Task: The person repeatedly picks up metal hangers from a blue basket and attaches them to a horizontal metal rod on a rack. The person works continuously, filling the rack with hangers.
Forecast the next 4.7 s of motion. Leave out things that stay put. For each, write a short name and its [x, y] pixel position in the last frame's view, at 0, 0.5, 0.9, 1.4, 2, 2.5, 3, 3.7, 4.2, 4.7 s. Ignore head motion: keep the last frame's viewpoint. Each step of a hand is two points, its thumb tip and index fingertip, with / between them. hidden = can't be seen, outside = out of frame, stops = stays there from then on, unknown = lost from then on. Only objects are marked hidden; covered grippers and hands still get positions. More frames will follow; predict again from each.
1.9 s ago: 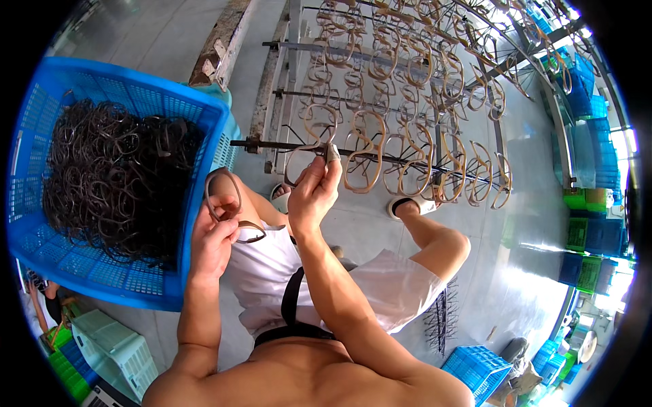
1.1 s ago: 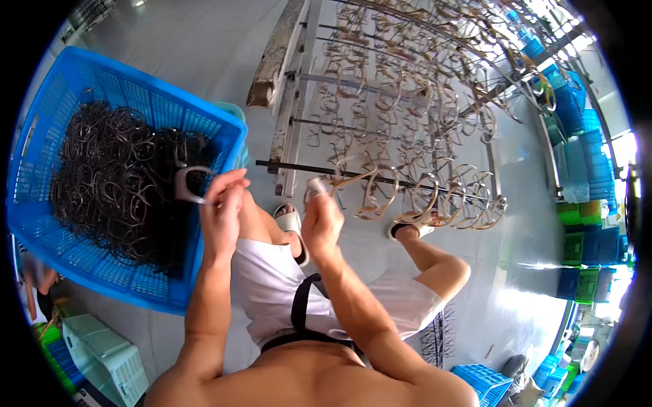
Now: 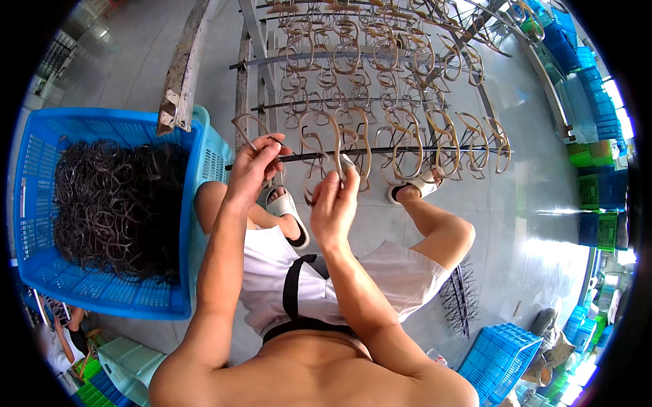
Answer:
brown eyeglass frame: [322, 155] [311, 153] [307, 153] [294, 154] [281, 154] [285, 153] [293, 150] hidden hidden hidden
brown eyeglass frame: [259, 140] [254, 146] [255, 145] [249, 149] [251, 162] [250, 161] [247, 173] [216, 187] [207, 139] [87, 170]
black rod with wire prongs: [377, 151] [377, 151] [377, 151] [377, 151] [377, 151] [377, 151] [377, 151] [384, 148] [362, 130] [422, 114]
left hand: [275, 144]/[282, 140] [274, 145]/[283, 145] [275, 145]/[284, 144] [265, 147]/[276, 142] [238, 151]/[273, 148] [260, 157]/[274, 147] [268, 165]/[276, 165] [241, 182]/[230, 163] [236, 143]/[233, 135] [96, 147]/[78, 121]
right hand: [330, 175]/[334, 166] [320, 166]/[328, 152] [317, 167]/[320, 156] [305, 168]/[308, 153] [285, 171]/[288, 153] [291, 167]/[299, 150] [295, 171]/[303, 151] [482, 161]/[491, 145] [471, 147]/[474, 145] [550, 151]/[555, 147]

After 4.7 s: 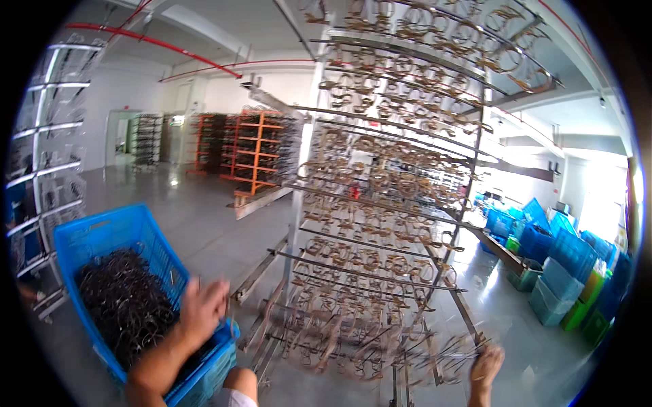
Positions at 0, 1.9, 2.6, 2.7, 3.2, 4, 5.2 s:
brown eyeglass frame: [212, 302] outside outside outside outside outside [237, 341]
purple rod with wire prongs: hidden outside outside outside outside outside [353, 381]
left hand: [219, 299]/[226, 286] outside outside outside outside outside [244, 346]/[242, 338]

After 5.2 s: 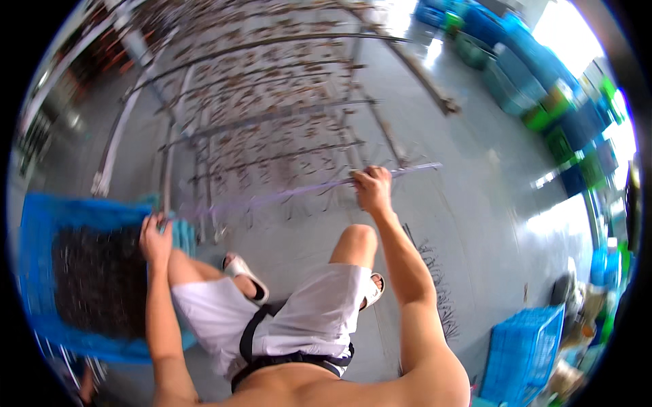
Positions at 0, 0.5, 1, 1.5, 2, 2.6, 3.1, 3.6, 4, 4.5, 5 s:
brown eyeglass frame: [155, 222] [154, 221] [152, 228] [149, 233] [144, 248] [195, 278] [241, 284] [243, 297] [429, 171] [397, 176] [392, 173]
purple rod with wire prongs: [301, 190] [286, 190] [297, 208] [288, 205] [292, 210] stops
left hand: [165, 221]/[157, 214] [169, 215]/[160, 212] [164, 227]/[154, 221] [172, 228]/[164, 223] [171, 240]/[158, 234] [195, 277]/[195, 279] [245, 295]/[243, 293] [224, 299]/[218, 275] [135, 251]/[121, 227] [118, 248]/[110, 256] [79, 264]/[90, 269]
right hand: [355, 182]/[354, 175] [347, 177]/[346, 171] [336, 186]/[336, 182] [349, 191]/[346, 180] [349, 195]/[346, 185] [256, 290]/[258, 267] [234, 300]/[244, 261] [268, 292]/[272, 289] [443, 184]/[435, 184] [410, 182]/[404, 178] [405, 180]/[399, 174]

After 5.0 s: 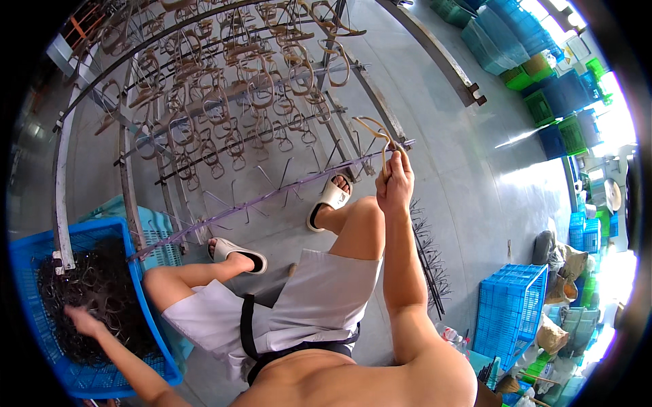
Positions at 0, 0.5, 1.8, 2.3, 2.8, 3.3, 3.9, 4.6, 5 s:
brown eyeglass frame: [381, 144] [366, 148] [379, 134] [371, 146] stops
brown eyeglass frame: hidden hidden [105, 290] [102, 310] [137, 286] [269, 260] [336, 155] [337, 154] [335, 159]
brown eyeglass frame: hidden hidden hidden [98, 320] [117, 310] [248, 284] [263, 286] [262, 278] [264, 277]
left hand: [71, 303]/[83, 304] [101, 296]/[103, 294] [106, 297]/[107, 293] [92, 324]/[93, 322] [121, 319]/[127, 314] [254, 300]/[248, 284] [242, 293]/[247, 291] [244, 289]/[247, 288] [247, 290]/[249, 288]
right hand: [396, 153]/[389, 146] [380, 156]/[377, 145] [392, 143]/[385, 142] [202, 278]/[196, 271] [161, 290]/[162, 269] [274, 272]/[265, 263] [357, 159]/[349, 154] [362, 162]/[353, 157] [353, 166]/[348, 160]

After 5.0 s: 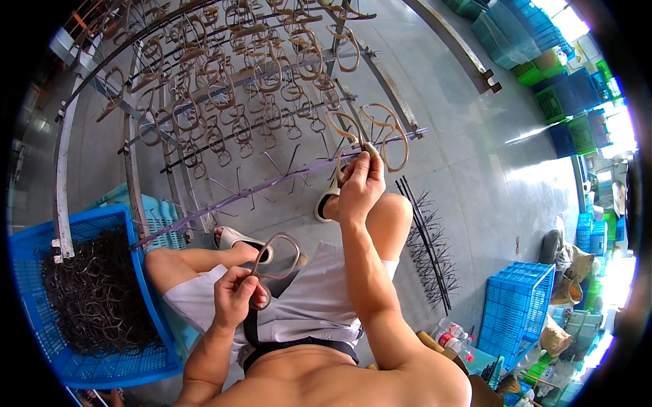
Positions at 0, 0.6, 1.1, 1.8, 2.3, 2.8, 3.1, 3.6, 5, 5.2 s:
brown eyeglass frame: [347, 146] [328, 152] [343, 144] stops
brown eyeglass frame: [270, 267] [267, 268] [264, 269] [303, 152] [297, 160] [296, 161] [289, 164] [286, 165] hidden [283, 163]
brown eyeglass frame: hidden hidden hidden hidden hidden hidden hidden [124, 261] [251, 182] [264, 176]
left hand: [252, 279]/[254, 278] [251, 281]/[254, 276] [248, 280]/[251, 277] [127, 268]/[123, 271] [128, 275]/[124, 276] [132, 275]/[132, 278] [135, 270]/[139, 268] [136, 274]/[130, 270] [136, 267]/[124, 267] [147, 272]/[137, 267]
right hand: [366, 153]/[361, 147] [347, 157]/[343, 152] [362, 155]/[366, 146] [323, 163]/[317, 157] [317, 159]/[307, 168] [314, 160]/[304, 163] [302, 167]/[296, 160] [298, 172]/[295, 166] [293, 201]/[284, 181] [292, 177]/[286, 172]

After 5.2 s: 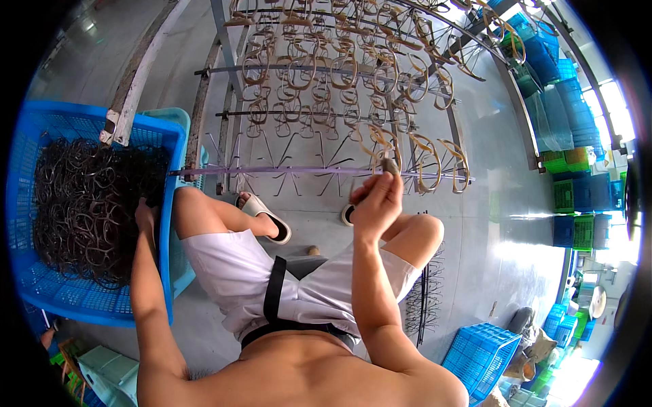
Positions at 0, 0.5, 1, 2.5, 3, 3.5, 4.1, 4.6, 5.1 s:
brown eyeglass frame: [369, 163] [339, 157] [328, 161] [333, 160] stops
brown eyeglass frame: hidden hidden hidden [175, 212] [248, 260] [216, 236] [232, 263] [235, 231] [306, 166]
brown eyeglass frame: hidden hidden hidden [170, 233] [235, 272] [228, 261] [213, 279] [178, 216] [162, 208]
left hand: [155, 207]/[145, 199] [135, 214]/[128, 210] [139, 211]/[132, 202] [154, 238]/[159, 234] [221, 262]/[235, 260] [230, 281]/[235, 242] [228, 283]/[260, 249] [190, 221]/[214, 212] [195, 215]/[195, 194]
right hand: [384, 174]/[378, 168] [354, 162]/[346, 161] [341, 170]/[333, 165] [199, 218]/[210, 192] [244, 240]/[242, 229] [236, 264]/[239, 241] [248, 279]/[245, 270] [263, 242]/[261, 235] [312, 180]/[317, 164]

